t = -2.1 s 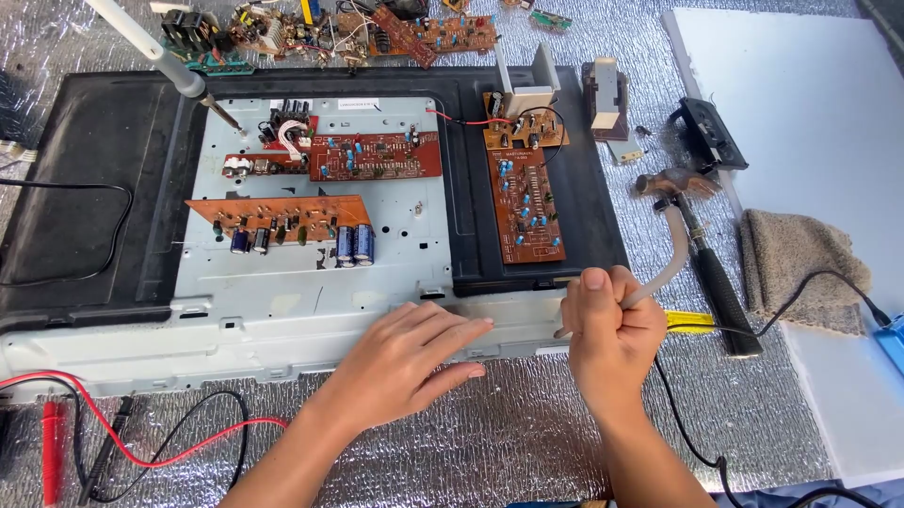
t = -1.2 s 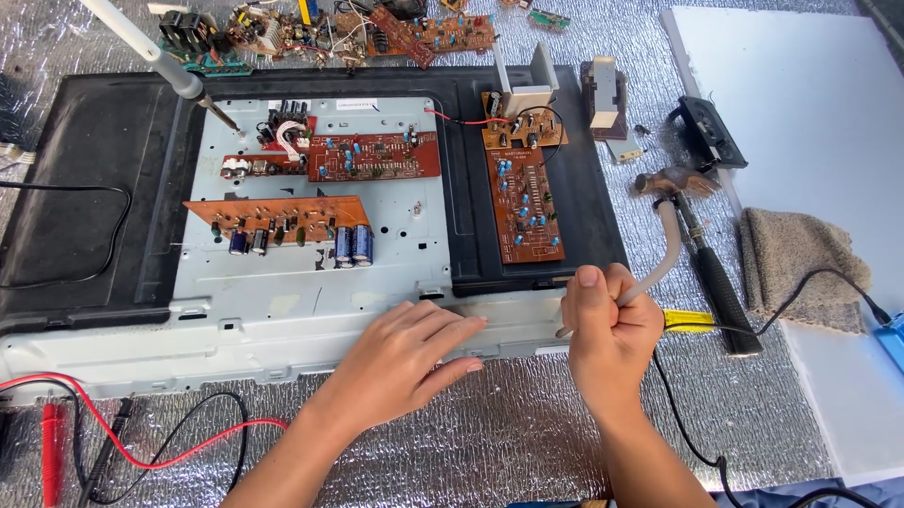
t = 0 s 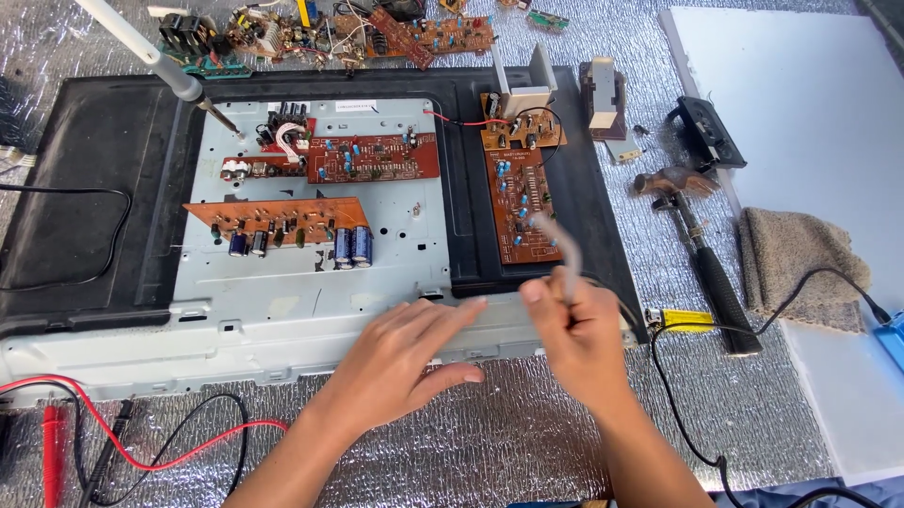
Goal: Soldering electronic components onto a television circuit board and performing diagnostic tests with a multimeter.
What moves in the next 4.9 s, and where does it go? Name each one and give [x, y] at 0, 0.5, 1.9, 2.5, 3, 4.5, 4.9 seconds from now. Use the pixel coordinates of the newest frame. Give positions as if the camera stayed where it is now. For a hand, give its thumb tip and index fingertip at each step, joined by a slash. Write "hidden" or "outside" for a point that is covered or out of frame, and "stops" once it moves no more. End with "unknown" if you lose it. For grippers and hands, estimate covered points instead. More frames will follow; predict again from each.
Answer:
translucent hot glue stick: [571, 279] [462, 349] [449, 342] [454, 339] [418, 317] [604, 269] [543, 283]
left hand: [481, 382]/[481, 302] [449, 350]/[453, 305] [438, 337]/[447, 301] [437, 341]/[446, 303] [375, 315]/[369, 318] [337, 372]/[395, 306] [324, 371]/[388, 302]
right hand: [527, 292]/[560, 329] [451, 373]/[475, 353] [456, 356]/[471, 360] [451, 360]/[459, 344] [473, 332]/[475, 320] [579, 278]/[607, 269] [522, 292]/[540, 279]

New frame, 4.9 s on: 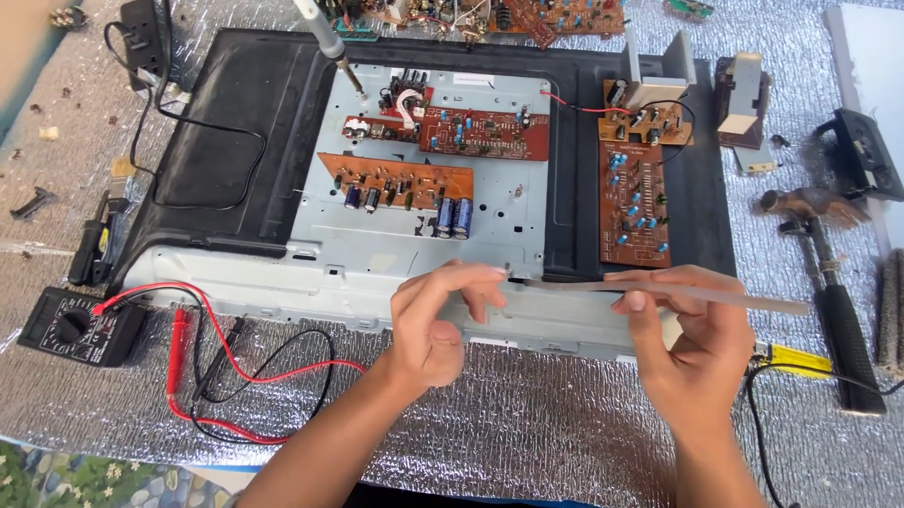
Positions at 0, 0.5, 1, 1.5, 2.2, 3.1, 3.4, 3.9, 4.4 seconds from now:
translucent hot glue stick: [661, 289] [607, 350] [600, 357] [609, 342] [611, 345] [582, 205] [546, 136] [518, 134] [504, 139]
left hand: [442, 330]/[499, 278] [435, 334]/[495, 279] [438, 331]/[490, 275] [419, 332]/[475, 275] [414, 338]/[475, 279] [402, 325]/[457, 267] [378, 326]/[439, 263] [380, 334]/[444, 263] [368, 328]/[438, 265]
right hand: [635, 295]/[658, 285] [585, 342]/[606, 336] [581, 339]/[581, 338] [584, 329]/[590, 323] [581, 341]/[595, 332] [578, 206]/[579, 205] [533, 135]/[543, 146] [484, 154]/[512, 162] [488, 157]/[489, 161]

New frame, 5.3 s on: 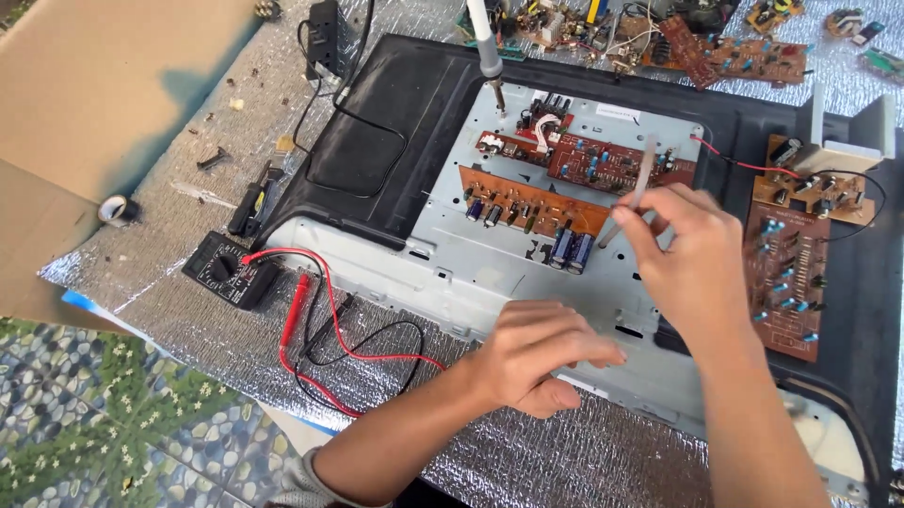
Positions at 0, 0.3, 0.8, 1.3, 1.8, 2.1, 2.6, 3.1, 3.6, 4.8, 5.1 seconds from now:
translucent hot glue stick: [631, 199] [631, 200] [650, 191] [640, 200] [736, 192] [691, 184] [687, 183] [641, 199] [688, 185] [690, 187] [647, 202]
left hand: [573, 402]/[619, 355] [575, 396]/[615, 353] [572, 392]/[618, 355] [571, 389]/[619, 354] [569, 392]/[610, 358] [564, 384]/[607, 351] [565, 385]/[607, 353] [564, 387]/[606, 353] [567, 388]/[607, 351] [567, 388]/[608, 356] [568, 395]/[619, 355]
right hand: [619, 212]/[622, 216] [619, 210]/[623, 216] [629, 202]/[628, 202] [626, 201]/[625, 205] [709, 189]/[711, 185] [677, 184]/[671, 203] [671, 183]/[670, 203] [626, 208]/[628, 217] [674, 181]/[670, 200] [672, 193]/[672, 196] [634, 204]/[636, 210]

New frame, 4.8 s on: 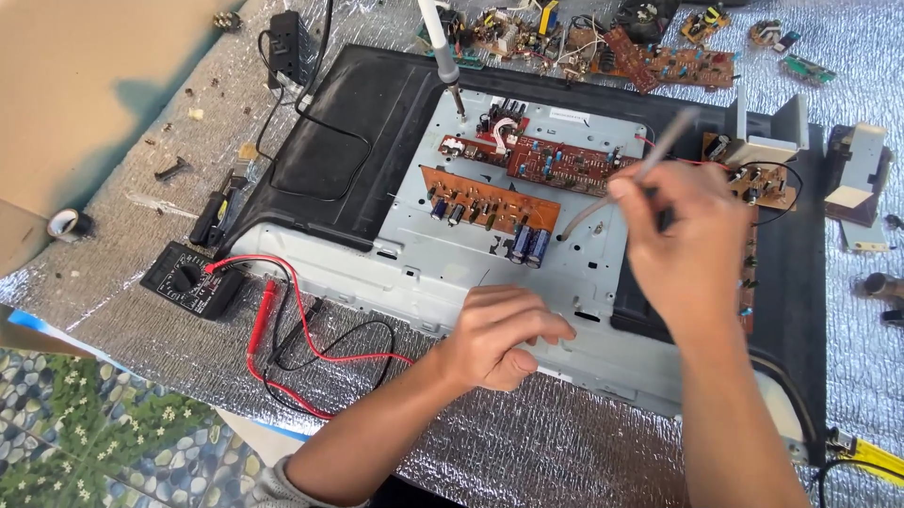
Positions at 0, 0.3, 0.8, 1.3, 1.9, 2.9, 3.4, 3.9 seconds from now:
translucent hot glue stick: [631, 178] [595, 193] [577, 193] [585, 191] [583, 188] [587, 187] [578, 188] [654, 165]
left hand: [528, 366]/[567, 337] [528, 372]/[577, 334] [530, 376]/[578, 336] [531, 372]/[575, 336] [537, 382]/[582, 342] stops
right hand: [616, 183]/[617, 186] [584, 196]/[586, 201] [569, 206]/[576, 207] [574, 198]/[582, 204] [570, 191]/[574, 196] [569, 193]/[576, 194] [567, 195]/[568, 202] [634, 163]/[628, 180]

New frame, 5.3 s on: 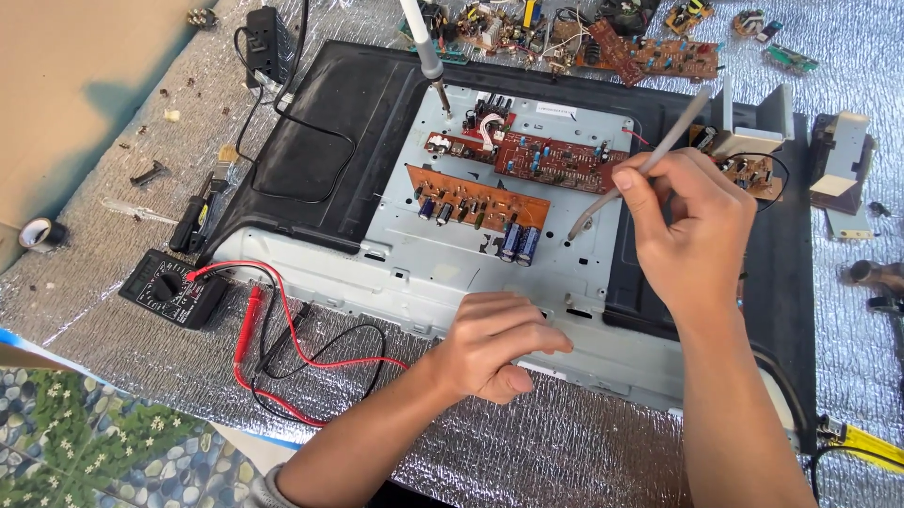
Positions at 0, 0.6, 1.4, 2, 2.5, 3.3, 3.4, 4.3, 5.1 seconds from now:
translucent hot glue stick: [643, 168] [628, 173] [640, 170] [634, 195] [657, 210] [649, 206] [651, 212] [637, 211] [627, 218]
right hand: [625, 167]/[622, 181] [605, 171]/[603, 176] [622, 174]/[621, 188] [610, 201]/[613, 202] [640, 213]/[636, 220] [628, 216]/[624, 228] [633, 221]/[628, 228] [613, 217]/[655, 242] [588, 226]/[632, 261]

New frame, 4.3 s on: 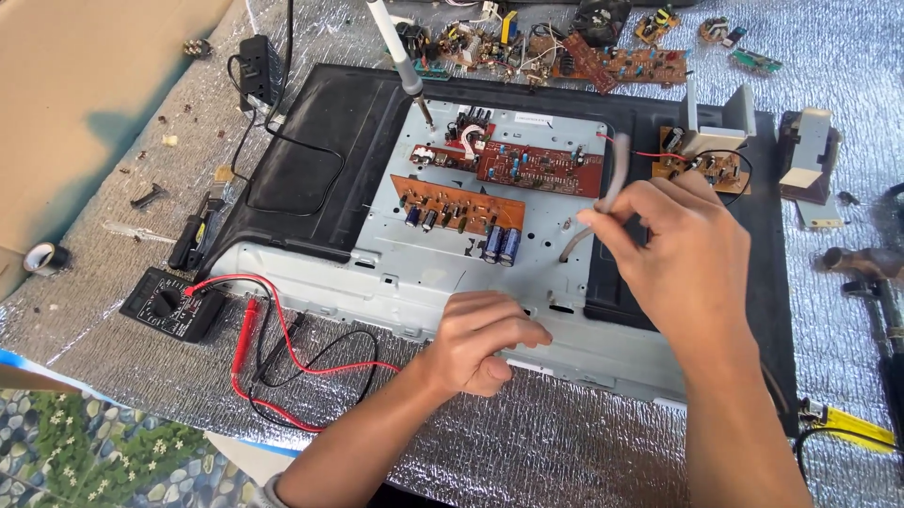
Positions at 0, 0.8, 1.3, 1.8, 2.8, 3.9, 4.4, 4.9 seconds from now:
translucent hot glue stick: [603, 206] [592, 212] [574, 213] [576, 211] [598, 202] [642, 207] [608, 216] [584, 228]
left hand: [500, 378]/[542, 341] [503, 381]/[544, 345] [502, 382]/[542, 345] [498, 384]/[542, 345] [497, 395]/[537, 348] [523, 398]/[562, 349] [521, 389]/[566, 349] [507, 384]/[548, 349]
right hand: [582, 213]/[622, 234] [558, 222]/[600, 252] [574, 230]/[579, 238] [569, 224]/[593, 228] [590, 217]/[588, 213] [615, 179]/[607, 244] [567, 186]/[576, 249] [557, 197]/[566, 256]

